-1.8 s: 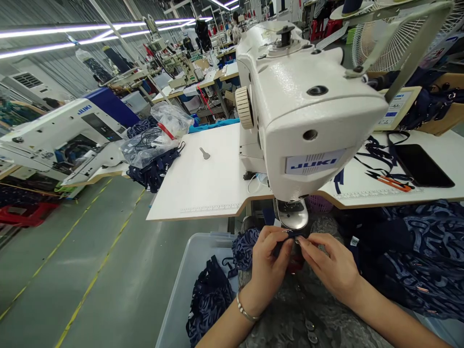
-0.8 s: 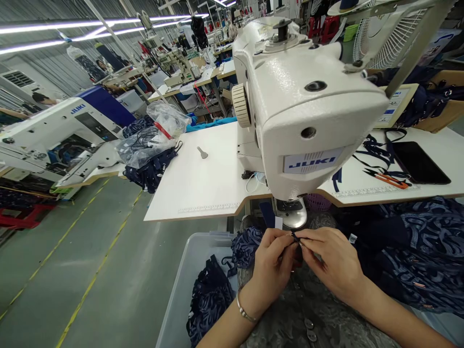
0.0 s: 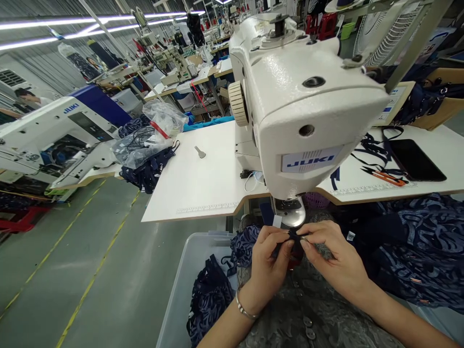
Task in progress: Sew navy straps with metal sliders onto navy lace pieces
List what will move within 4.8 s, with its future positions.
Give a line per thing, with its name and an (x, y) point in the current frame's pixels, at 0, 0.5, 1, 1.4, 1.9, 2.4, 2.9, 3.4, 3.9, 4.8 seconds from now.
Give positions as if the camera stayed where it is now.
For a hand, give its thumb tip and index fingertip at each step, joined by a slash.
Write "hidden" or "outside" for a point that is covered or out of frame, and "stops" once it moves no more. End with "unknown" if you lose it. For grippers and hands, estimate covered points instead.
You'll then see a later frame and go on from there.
right hand: (305, 240)/(306, 247) (305, 242)/(305, 248) (306, 242)/(304, 247) (306, 245)/(302, 248) (306, 241)/(305, 243) (306, 242)/(306, 248) (303, 242)/(302, 246) (302, 243)/(298, 248) (302, 237)/(302, 240) (303, 237)/(297, 241)

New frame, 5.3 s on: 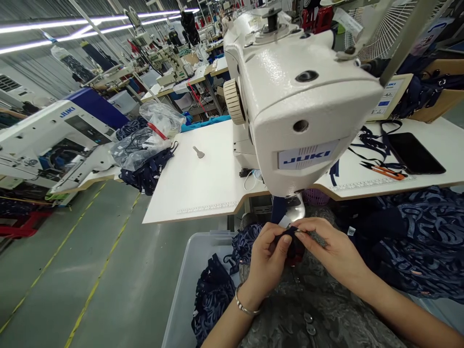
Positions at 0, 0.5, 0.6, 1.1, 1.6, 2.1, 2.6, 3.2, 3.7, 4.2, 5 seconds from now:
left hand: (289, 237)/(292, 240) (286, 236)/(288, 236) (286, 237)/(290, 235) (291, 241)/(295, 241) (292, 240)/(296, 241) (290, 237)/(292, 241) (291, 240)/(294, 241) (291, 241)/(295, 238) (290, 244)/(296, 240) (285, 252)/(299, 241) (286, 251)/(297, 239)
right hand: (300, 233)/(296, 234) (306, 251)/(301, 253) (304, 247)/(302, 252) (304, 236)/(303, 241) (307, 235)/(310, 242) (303, 234)/(303, 239) (305, 237)/(306, 244) (304, 241)/(296, 241) (306, 243)/(298, 242) (308, 245)/(299, 245) (309, 246)/(301, 246)

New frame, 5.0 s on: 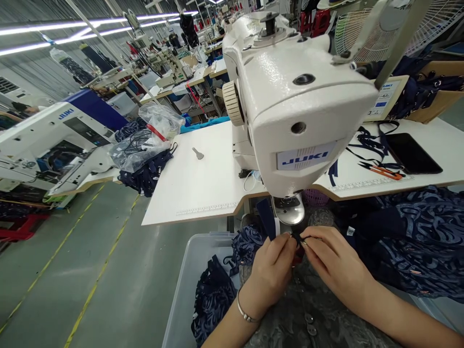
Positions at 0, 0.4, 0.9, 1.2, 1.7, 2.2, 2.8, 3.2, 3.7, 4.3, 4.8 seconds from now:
navy lace piece with strap and white label: (295, 237) (294, 236) (293, 238) (285, 235) (275, 234) (277, 235) (274, 244) (278, 241) (286, 240) (289, 242) (287, 236)
left hand: (286, 252)/(296, 240) (288, 254)/(299, 243) (286, 239)/(289, 242) (282, 241)/(284, 239) (274, 243)/(275, 235) (279, 246)/(278, 250) (273, 243)/(274, 239) (275, 240)/(275, 245) (282, 240)/(280, 247) (288, 248)/(286, 251) (284, 243)/(285, 248)
right hand: (308, 246)/(301, 246) (306, 242)/(301, 246) (311, 239)/(305, 239) (302, 241)/(297, 247) (288, 237)/(284, 244) (288, 247)/(287, 251) (285, 255)/(287, 263) (286, 252)/(288, 260) (294, 244)/(298, 249) (296, 238)/(302, 244) (304, 245)/(297, 241)

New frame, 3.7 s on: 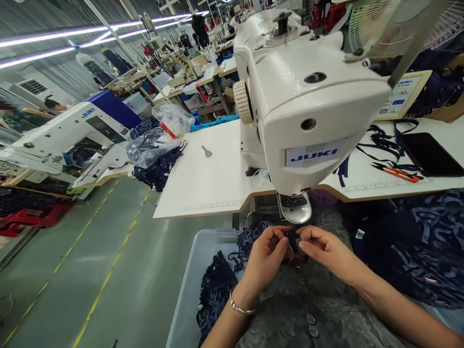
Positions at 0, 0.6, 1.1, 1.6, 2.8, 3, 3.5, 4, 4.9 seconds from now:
left hand: (288, 237)/(285, 244) (293, 244)/(291, 248) (289, 240)/(290, 245) (288, 240)/(289, 242) (292, 242)/(295, 247) (291, 241)/(293, 247) (290, 240)/(292, 249) (295, 244)/(298, 250) (286, 243)/(283, 239)
right hand: (299, 242)/(304, 247) (302, 236)/(307, 242) (309, 243)/(302, 239) (304, 241)/(302, 238) (300, 237)/(298, 239) (303, 236)/(302, 235) (303, 241)/(302, 242) (301, 238)/(297, 239) (326, 173)/(324, 171)

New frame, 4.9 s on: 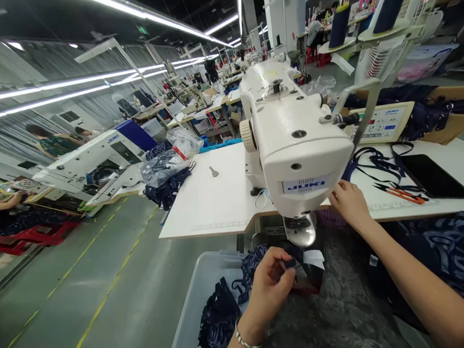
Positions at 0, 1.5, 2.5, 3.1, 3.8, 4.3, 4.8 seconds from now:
navy lace piece with strap and white label: (294, 261) (302, 261) (307, 267) (302, 267) (308, 268) (309, 267) (306, 263)
left hand: (292, 268)/(289, 263) (305, 264)/(303, 257) (307, 273)/(306, 272) (305, 271)/(307, 278) (302, 270)/(312, 268) (305, 270)/(313, 269) (303, 266)/(306, 267)
right hand: (329, 194)/(328, 192) (309, 257)/(305, 267) (313, 265)/(317, 268) (316, 275)/(305, 274) (315, 271)/(311, 268) (316, 269)/(311, 267) (321, 266)/(311, 261)

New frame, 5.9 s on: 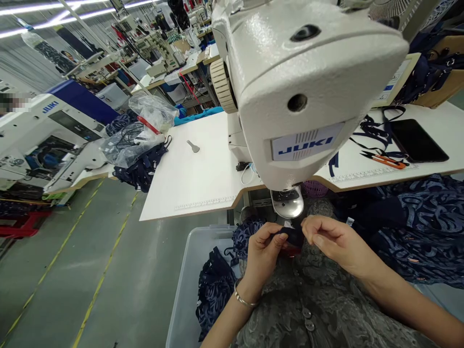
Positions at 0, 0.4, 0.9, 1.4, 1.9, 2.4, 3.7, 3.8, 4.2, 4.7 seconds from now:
right hand: (307, 233)/(311, 243) (299, 233)/(290, 232) (298, 230)/(300, 241) (292, 233)/(295, 238) (293, 233)/(293, 238) (303, 231)/(296, 232) (294, 236)/(292, 233) (294, 236)/(291, 233) (295, 235)/(291, 233) (306, 234)/(295, 230)

